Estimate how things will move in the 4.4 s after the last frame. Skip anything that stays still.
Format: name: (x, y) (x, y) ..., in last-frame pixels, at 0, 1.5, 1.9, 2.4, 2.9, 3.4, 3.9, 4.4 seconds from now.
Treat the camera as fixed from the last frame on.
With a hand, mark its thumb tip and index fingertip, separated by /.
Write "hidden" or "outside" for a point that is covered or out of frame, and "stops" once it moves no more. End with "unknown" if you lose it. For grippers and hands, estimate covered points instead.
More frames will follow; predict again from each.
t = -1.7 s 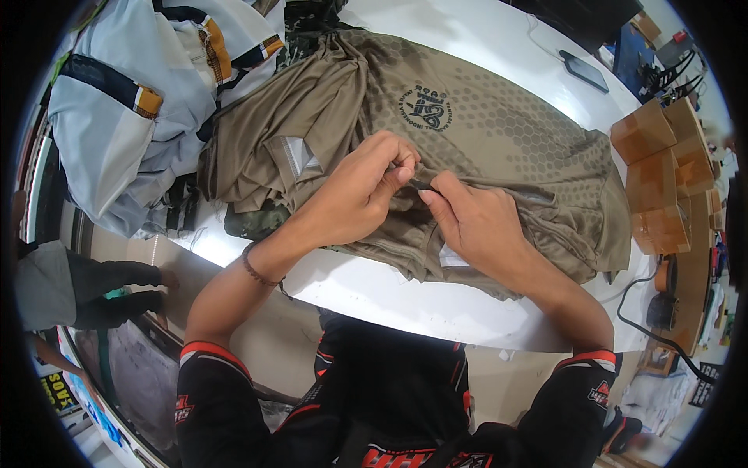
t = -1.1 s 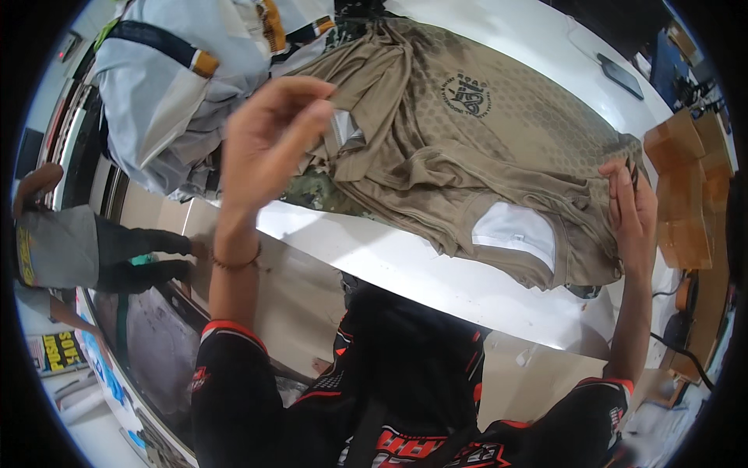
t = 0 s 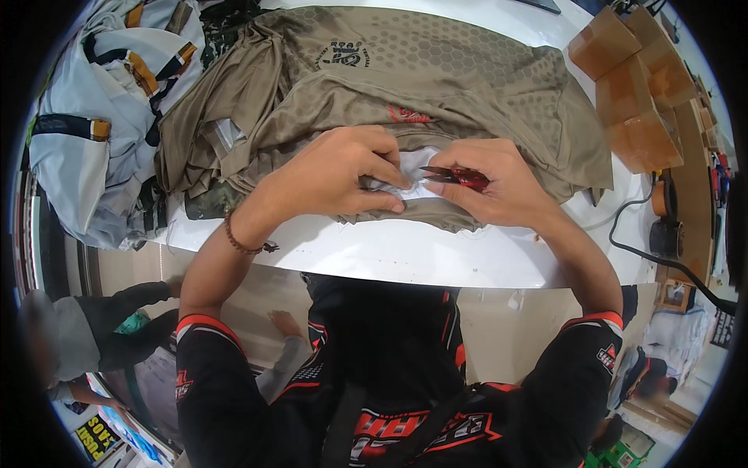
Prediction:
red-handled thread snips: (459, 177) (427, 181) (508, 115) (418, 178) (401, 194) (417, 188) (412, 181) (400, 172)
left hand: (396, 208)/(404, 186) (397, 152)/(395, 148) (222, 255)/(228, 236) (368, 177)/(354, 165) (345, 177)/(345, 158) (321, 175)/(336, 162) (341, 186)/(359, 165) (354, 183)/(351, 173)
right hand: (432, 189)/(432, 169) (398, 186)/(409, 172) (479, 125)/(485, 131) (390, 189)/(393, 165) (390, 207)/(384, 185) (398, 200)/(394, 180) (393, 195)/(393, 180) (385, 181)/(399, 183)

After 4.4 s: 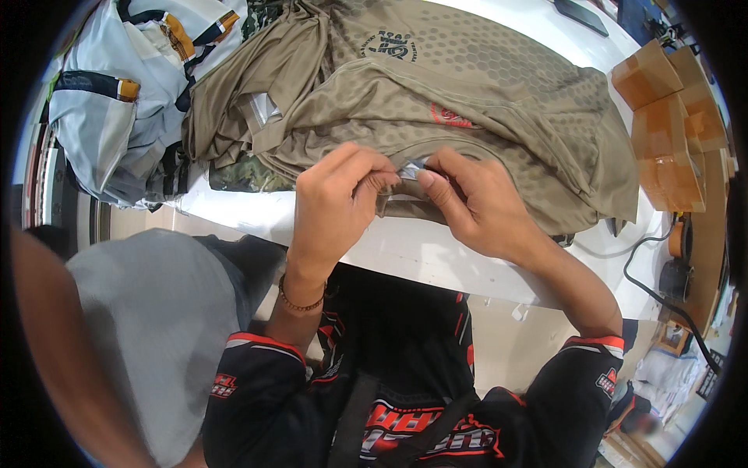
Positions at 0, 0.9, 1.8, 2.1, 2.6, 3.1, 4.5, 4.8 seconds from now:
red-handled thread snips: (435, 172) (424, 187) (422, 188) (417, 187) (516, 155) (542, 236) (561, 195) (556, 181)
left hand: (386, 176)/(385, 166) (377, 184)/(379, 173) (375, 170)/(374, 167) (378, 170)/(375, 167) (202, 154)/(183, 149) (360, 187)/(382, 167) (440, 177)/(437, 167) (396, 141)/(392, 127)
right hand: (420, 179)/(431, 183) (413, 196)/(430, 192) (413, 197)/(431, 192) (408, 193)/(427, 192) (476, 150)/(482, 152) (531, 242)/(512, 224) (537, 189)/(539, 169) (535, 177)/(538, 155)

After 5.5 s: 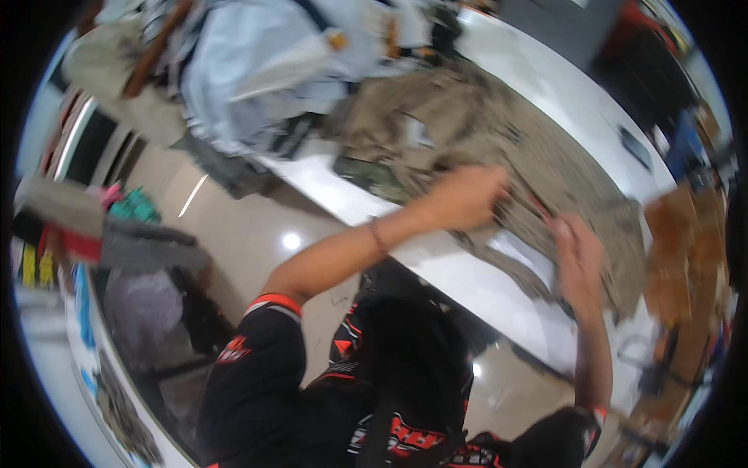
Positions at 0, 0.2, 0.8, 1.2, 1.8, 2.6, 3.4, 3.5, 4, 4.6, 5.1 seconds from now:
khaki hexagon-print T-shirt: (526, 175) (534, 186) (536, 189) (536, 190) (539, 190) (540, 195) (543, 199) stops
red-handled thread snips: (553, 222) (528, 212) (510, 212) (500, 209) (600, 253) (562, 280) (570, 317) (562, 314) (580, 306) (574, 323) (552, 316)
left hand: (489, 201)/(494, 191) (489, 191)/(488, 181) (489, 195)/(489, 189) (488, 191)/(489, 188) (559, 256)/(565, 238) (523, 298)/(533, 299) (549, 285)/(543, 283) (549, 288)/(544, 286) (553, 282)/(547, 285) (544, 302)/(541, 301) (542, 304)/(539, 305)
right hand: (558, 225)/(553, 219) (524, 218)/(528, 217) (507, 216)/(517, 220) (503, 216)/(510, 220) (575, 257)/(581, 251) (551, 284)/(563, 289) (549, 307)/(561, 302) (545, 299)/(561, 295) (566, 296)/(565, 294) (562, 299)/(562, 305) (574, 296)/(538, 317)

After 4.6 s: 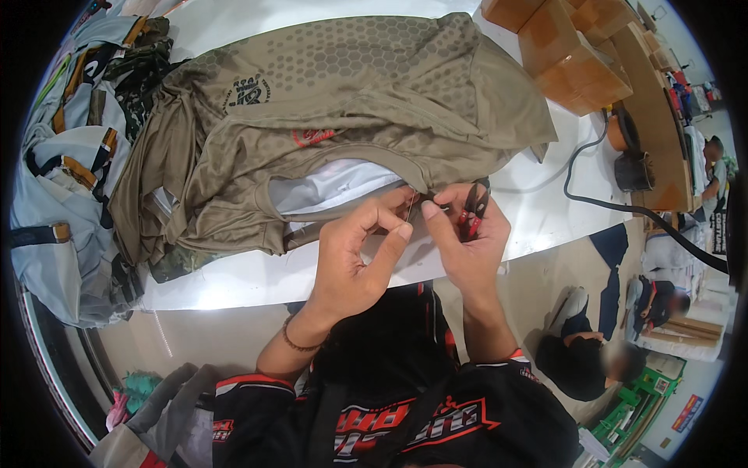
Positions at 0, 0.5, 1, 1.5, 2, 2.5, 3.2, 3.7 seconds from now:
red-handled thread snips: (472, 215) (432, 232) (482, 199) (480, 190) (466, 200) (455, 187) (422, 193) (453, 217)
left hand: (404, 230)/(404, 228) (404, 234)/(405, 234) (316, 335)/(328, 318) (424, 190)/(420, 168) (386, 186)/(406, 168) (396, 180)/(399, 173) (396, 180)/(395, 175) (135, 220)/(111, 210)
right hand: (433, 202)/(439, 206) (442, 190)/(419, 242) (463, 206)/(454, 221) (454, 183)/(448, 170) (432, 193)/(428, 173) (431, 185)/(425, 169) (415, 202)/(427, 195) (430, 215)/(423, 182)

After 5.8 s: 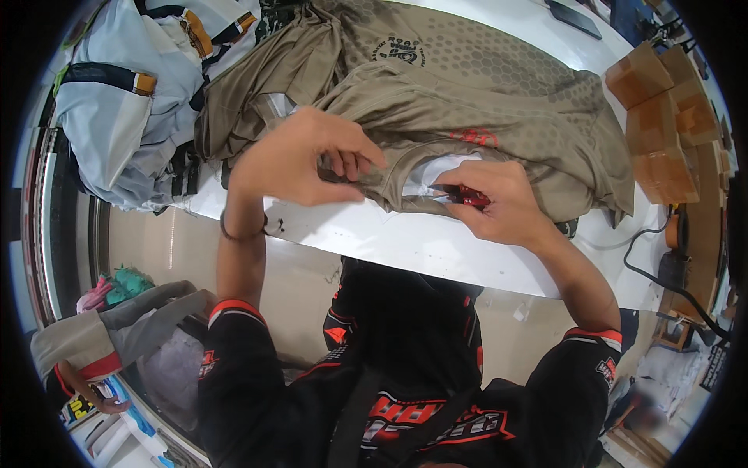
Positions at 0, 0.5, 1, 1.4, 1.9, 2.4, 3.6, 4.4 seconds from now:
red-handled thread snips: (464, 195) (464, 188) (469, 176) (465, 180) (464, 173) (432, 184) (438, 189) (414, 197)
left hand: (360, 193)/(380, 166) (354, 211)/(345, 200) (382, 177)/(377, 157) (412, 186)/(423, 170) (410, 176)/(407, 172) (405, 172)/(400, 173) (400, 203)/(400, 197) (400, 183)/(394, 183)
right hand: (450, 205)/(442, 183) (446, 195)/(444, 176) (447, 182)/(444, 163) (448, 188)/(443, 164) (448, 187)/(455, 169) (434, 197)/(446, 184) (433, 202)/(445, 187) (421, 204)/(435, 196)

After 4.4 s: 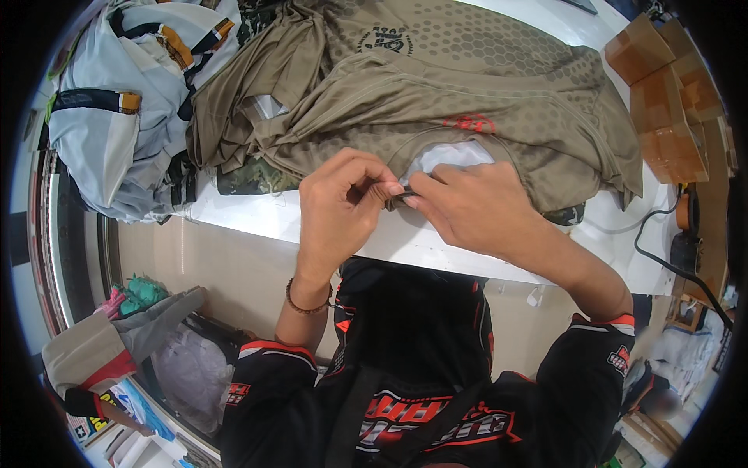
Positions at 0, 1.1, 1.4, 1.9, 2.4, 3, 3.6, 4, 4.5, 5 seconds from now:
red-handled thread snips: (410, 193) (537, 192) (567, 193) (527, 169) (572, 181) (569, 232) (530, 219) (521, 202) (535, 226) (508, 204)
left hand: (395, 180)/(389, 180) (509, 199)/(498, 184) (506, 174)/(491, 172) (499, 161)/(486, 165) (432, 293)/(434, 287) (505, 218)/(512, 209) (511, 187)/(504, 183) (509, 193)/(502, 187) (495, 207)/(490, 204) (489, 181)/(482, 182)
right hand: (419, 201)/(432, 191) (562, 174)/(557, 185) (545, 185)/(558, 186) (517, 169)/(537, 177) (550, 174)/(566, 177) (551, 219)/(559, 222) (513, 219)/(527, 211) (510, 208)/(525, 203) (514, 220)/(529, 201) (497, 206)/(519, 188)

